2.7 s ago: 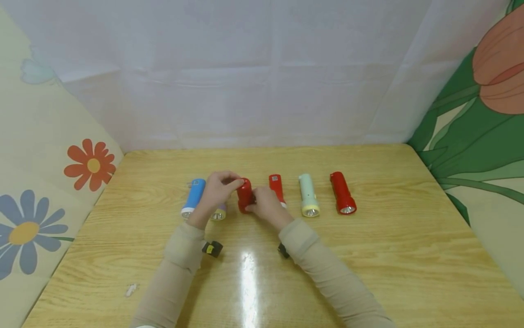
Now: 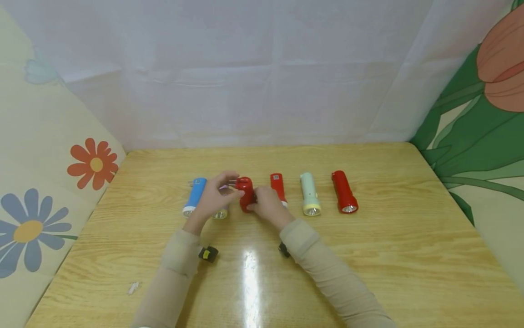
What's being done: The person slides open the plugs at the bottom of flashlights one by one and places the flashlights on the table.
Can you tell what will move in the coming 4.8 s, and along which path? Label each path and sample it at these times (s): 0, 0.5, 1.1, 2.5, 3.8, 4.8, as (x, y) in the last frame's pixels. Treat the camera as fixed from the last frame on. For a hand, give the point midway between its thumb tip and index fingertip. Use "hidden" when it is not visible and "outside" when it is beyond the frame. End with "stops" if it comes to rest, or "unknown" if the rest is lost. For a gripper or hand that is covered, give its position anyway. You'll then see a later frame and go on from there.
left hand: (243, 184) (243, 186) (242, 184) (242, 172) (243, 173) (245, 181)

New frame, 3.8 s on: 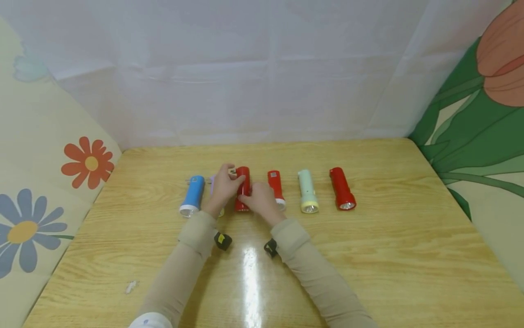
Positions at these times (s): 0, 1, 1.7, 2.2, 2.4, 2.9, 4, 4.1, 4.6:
dark red flashlight: (243, 189) (245, 191) (244, 192) (237, 203) stops
left hand: (240, 171) (242, 179) (239, 179) (230, 184) (228, 187) (237, 188) (265, 180) (266, 180) (268, 183)
right hand: (244, 198) (248, 197) (247, 198) (254, 197) (262, 196) (280, 201) (282, 194) (282, 195) (280, 204)

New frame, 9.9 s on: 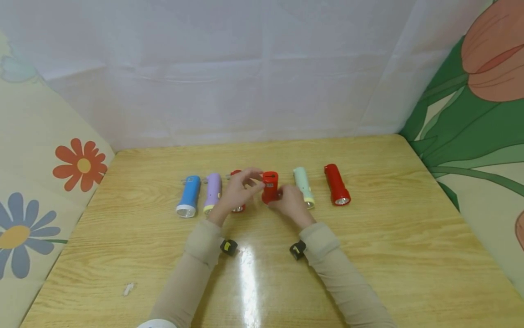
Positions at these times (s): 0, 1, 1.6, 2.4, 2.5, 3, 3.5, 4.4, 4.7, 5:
left hand: (265, 179) (273, 173) (275, 175) (274, 174) stops

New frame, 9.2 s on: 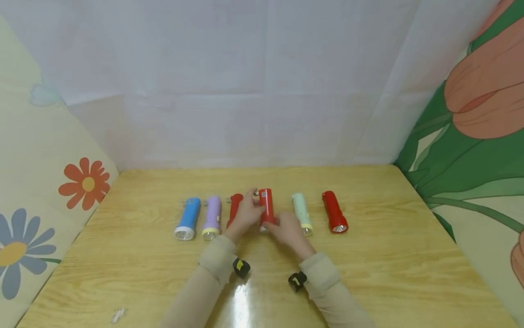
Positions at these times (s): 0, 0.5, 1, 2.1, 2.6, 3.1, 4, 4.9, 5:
left hand: (263, 198) (265, 200) (266, 201) (260, 196) (264, 200) (284, 210) (304, 227) stops
right hand: (269, 228) (270, 226) (271, 224) (284, 211) (305, 210) (315, 208) (308, 200) stops

